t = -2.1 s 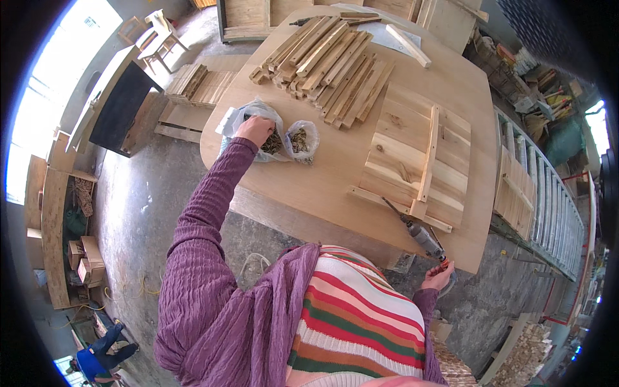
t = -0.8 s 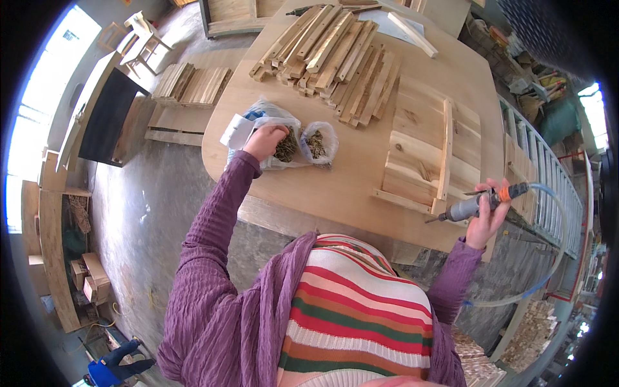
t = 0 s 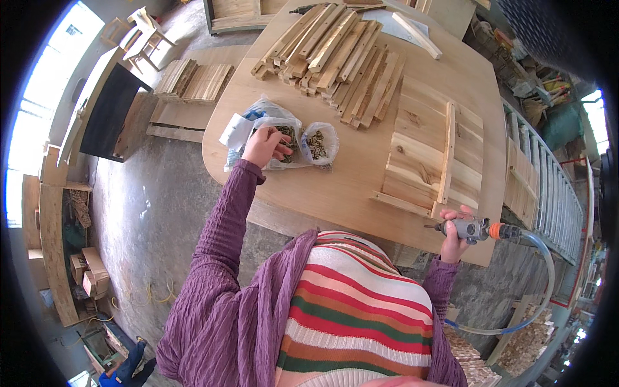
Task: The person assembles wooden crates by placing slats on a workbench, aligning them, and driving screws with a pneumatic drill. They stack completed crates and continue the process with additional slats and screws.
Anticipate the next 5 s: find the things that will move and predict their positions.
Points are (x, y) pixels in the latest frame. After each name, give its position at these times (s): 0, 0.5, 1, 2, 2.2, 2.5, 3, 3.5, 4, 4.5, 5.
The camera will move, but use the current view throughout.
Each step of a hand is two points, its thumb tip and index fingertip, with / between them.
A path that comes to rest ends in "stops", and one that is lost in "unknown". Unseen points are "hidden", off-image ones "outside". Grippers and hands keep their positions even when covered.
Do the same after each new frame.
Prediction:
gray pneumatic drill with orange collar and hose: (470, 229) (477, 251) (476, 254) (520, 258) (529, 259) (531, 253) (529, 246) (526, 235) (522, 239) (517, 237) (521, 243)
small brass-colored screw: hidden (357, 179) (378, 197) (471, 215) (486, 217) (495, 217) (471, 205) (462, 210) (474, 215) (473, 219) (484, 216)
left hand: (282, 134)/(282, 136) (354, 172)/(354, 167) (371, 183)/(373, 180) (316, 146)/(312, 140) (312, 148)/(308, 141) (344, 149)/(342, 137) (446, 201)/(449, 194) (440, 206)/(439, 203) (358, 148)/(354, 143) (314, 148)/(311, 147) (328, 143)/(326, 138)
right hand: (450, 221)/(464, 207) (468, 253)/(477, 217) (467, 262)/(475, 216) (522, 264)/(528, 233) (529, 262)/(535, 234) (531, 257)/(536, 230) (527, 249)/(531, 222) (519, 227)/(525, 206) (528, 255)/(521, 212) (520, 246)/(513, 212) (525, 253)/(520, 217)

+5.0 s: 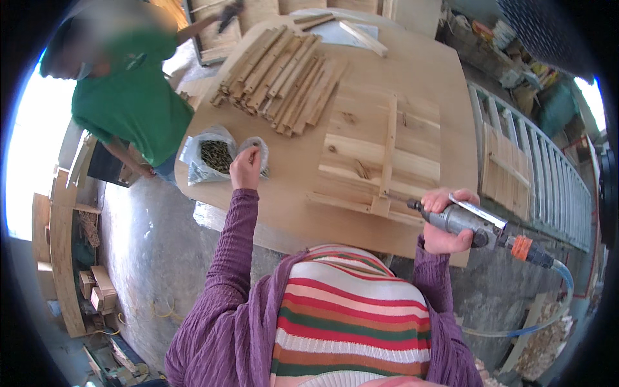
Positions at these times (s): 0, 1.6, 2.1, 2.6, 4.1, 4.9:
gray pneumatic drill with orange collar and hose: (464, 223) (433, 163) (424, 162) (442, 172) (453, 223) (456, 215)
left hand: (260, 153)/(259, 149) (378, 182)/(378, 166) (386, 168)/(384, 141) (358, 141)/(362, 141) (354, 190)/(353, 195) (261, 153)/(258, 154)
right hand: (470, 237)/(460, 191) (410, 162)/(412, 149) (401, 161)/(404, 151) (427, 172)/(425, 147) (458, 242)/(440, 192) (465, 231)/(448, 182)

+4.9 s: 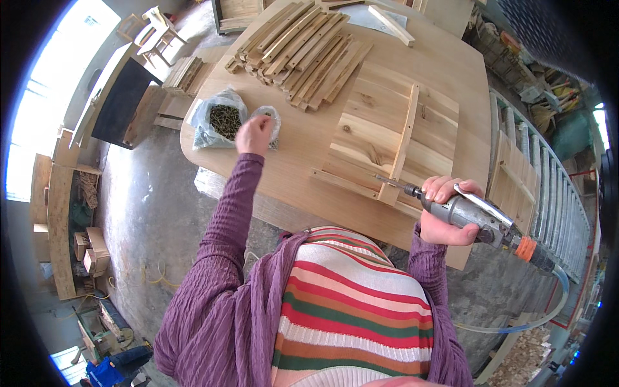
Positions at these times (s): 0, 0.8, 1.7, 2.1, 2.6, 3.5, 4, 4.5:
gray pneumatic drill with orange collar and hose: (469, 216) (481, 208) (480, 198) (473, 177) (468, 95) (466, 104) (474, 201) (475, 208)
small brass-colored screw: (378, 176) (394, 165) (398, 150) (408, 149) (415, 124) (409, 127) stops
left hand: (274, 124)/(271, 124) (262, 126)/(260, 122) (389, 151)/(391, 149) (398, 149)/(403, 147) (407, 130)/(415, 125) (380, 152)/(382, 151) (390, 151)/(392, 147) (384, 158)/(392, 161)
right hand: (476, 234)/(466, 181) (486, 222)/(478, 174) (479, 217)/(477, 166) (472, 185)/(468, 148) (455, 85)/(452, 81) (452, 96)/(450, 89) (474, 214)/(468, 166) (480, 234)/(481, 175)

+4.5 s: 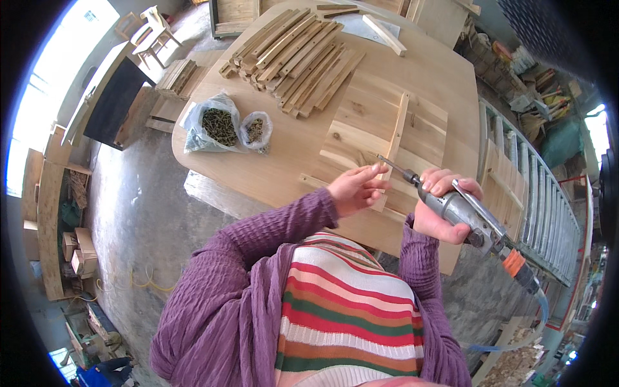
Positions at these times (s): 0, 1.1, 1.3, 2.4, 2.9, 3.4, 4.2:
gray pneumatic drill with orange collar and hose: (462, 213) (477, 207) (473, 197) (462, 78) (439, 50) (437, 52) (467, 202)
small brass-colored screw: (380, 157) (405, 138) (396, 126) (415, 92) (407, 89) (407, 89) (416, 82)
left hand: (372, 164)/(380, 167) (284, 121)/(285, 119) (360, 138)/(363, 136) (405, 110)/(412, 98) (407, 104)/(406, 93) (397, 123)/(395, 114) (381, 188)/(380, 163)
right hand: (467, 238)/(469, 180) (477, 231)/(481, 175) (475, 229)/(476, 165) (449, 67)/(448, 62) (428, 45)/(427, 48) (426, 47)/(424, 52) (464, 207)/(461, 177)

